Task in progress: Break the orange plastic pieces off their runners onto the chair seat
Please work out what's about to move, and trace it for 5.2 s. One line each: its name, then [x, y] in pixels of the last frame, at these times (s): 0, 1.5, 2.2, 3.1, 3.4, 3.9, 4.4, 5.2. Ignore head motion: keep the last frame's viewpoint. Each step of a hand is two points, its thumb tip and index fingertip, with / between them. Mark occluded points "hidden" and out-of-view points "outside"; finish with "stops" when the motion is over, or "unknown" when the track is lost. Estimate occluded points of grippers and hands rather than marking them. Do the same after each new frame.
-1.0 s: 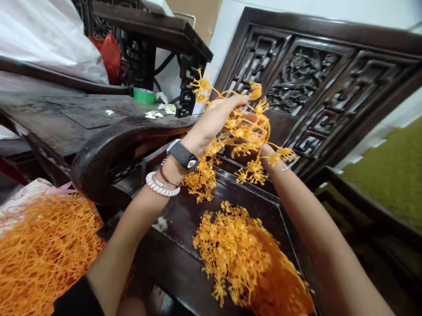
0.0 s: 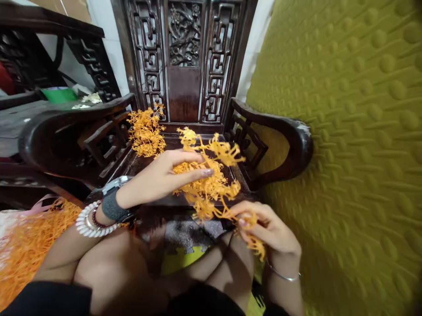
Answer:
orange plastic runner with flower pieces: [211, 180] [193, 196] [200, 205] [178, 215] [184, 216] [183, 232] [177, 227] [179, 224]
left hand: [211, 174]/[209, 176] [193, 183]/[183, 208] [198, 214]/[196, 225] [180, 223]/[154, 234] [179, 232]/[154, 243] [180, 242]/[158, 249] [179, 236]/[160, 238] [190, 226]/[171, 237]

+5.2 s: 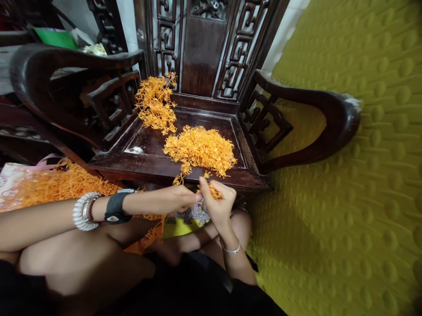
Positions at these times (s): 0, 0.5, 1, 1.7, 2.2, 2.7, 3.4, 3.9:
orange plastic runner with flower pieces: [191, 193] [197, 228] [184, 229] [157, 231] [163, 235] [171, 225] [204, 218] [214, 219]
left hand: [203, 197]/[182, 204] [205, 243]/[178, 254] unknown
right hand: [202, 180]/[212, 201] [225, 216]/[232, 245] unknown

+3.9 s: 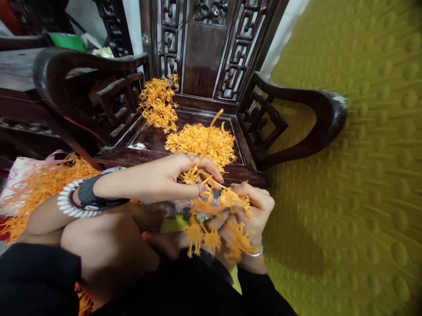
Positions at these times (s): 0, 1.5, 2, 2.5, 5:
orange plastic runner with flower pieces: [211, 200] [212, 217] [228, 198] [233, 195] [160, 128]
left hand: [206, 187]/[222, 182] [229, 171]/[250, 173] unknown
right hand: [229, 194]/[229, 205] [268, 227]/[283, 210] [239, 196]/[243, 194] [280, 190]/[288, 196] [228, 130]/[224, 137]

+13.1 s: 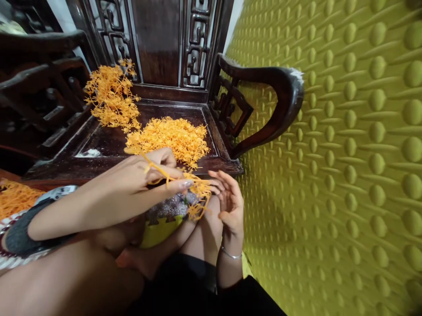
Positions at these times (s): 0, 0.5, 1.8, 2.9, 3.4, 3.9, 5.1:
orange plastic runner with flower pieces: [185, 184] [182, 200] [176, 128] [77, 104] [182, 165] [176, 229] [149, 242]
left hand: [185, 181]/[184, 192] [196, 168]/[174, 191] [160, 112]/[171, 141] unknown
right hand: [220, 218]/[221, 175] [210, 192]/[205, 190] [210, 194]/[212, 193] [171, 233]/[169, 249] [164, 192]/[157, 198] unknown

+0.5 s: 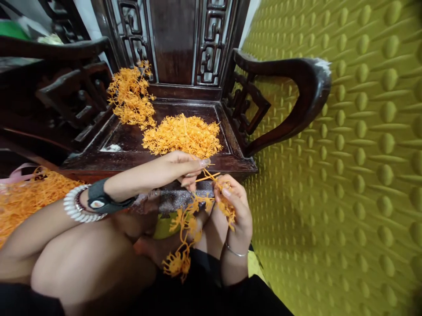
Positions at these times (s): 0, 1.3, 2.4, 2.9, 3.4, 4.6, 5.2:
orange plastic runner with flower pieces: [194, 193] [193, 123] [114, 100] [198, 157] [190, 218] [164, 229] [179, 235]
left hand: [209, 162]/[188, 184] [178, 108]/[188, 134] [69, 26]/[101, 97] [182, 144]/[186, 193] [177, 242]/[164, 249] [150, 309]/[116, 270] unknown
right hand: [222, 187]/[217, 186] [222, 190]/[223, 189] [182, 226]/[180, 240] [178, 184]/[172, 190] unknown

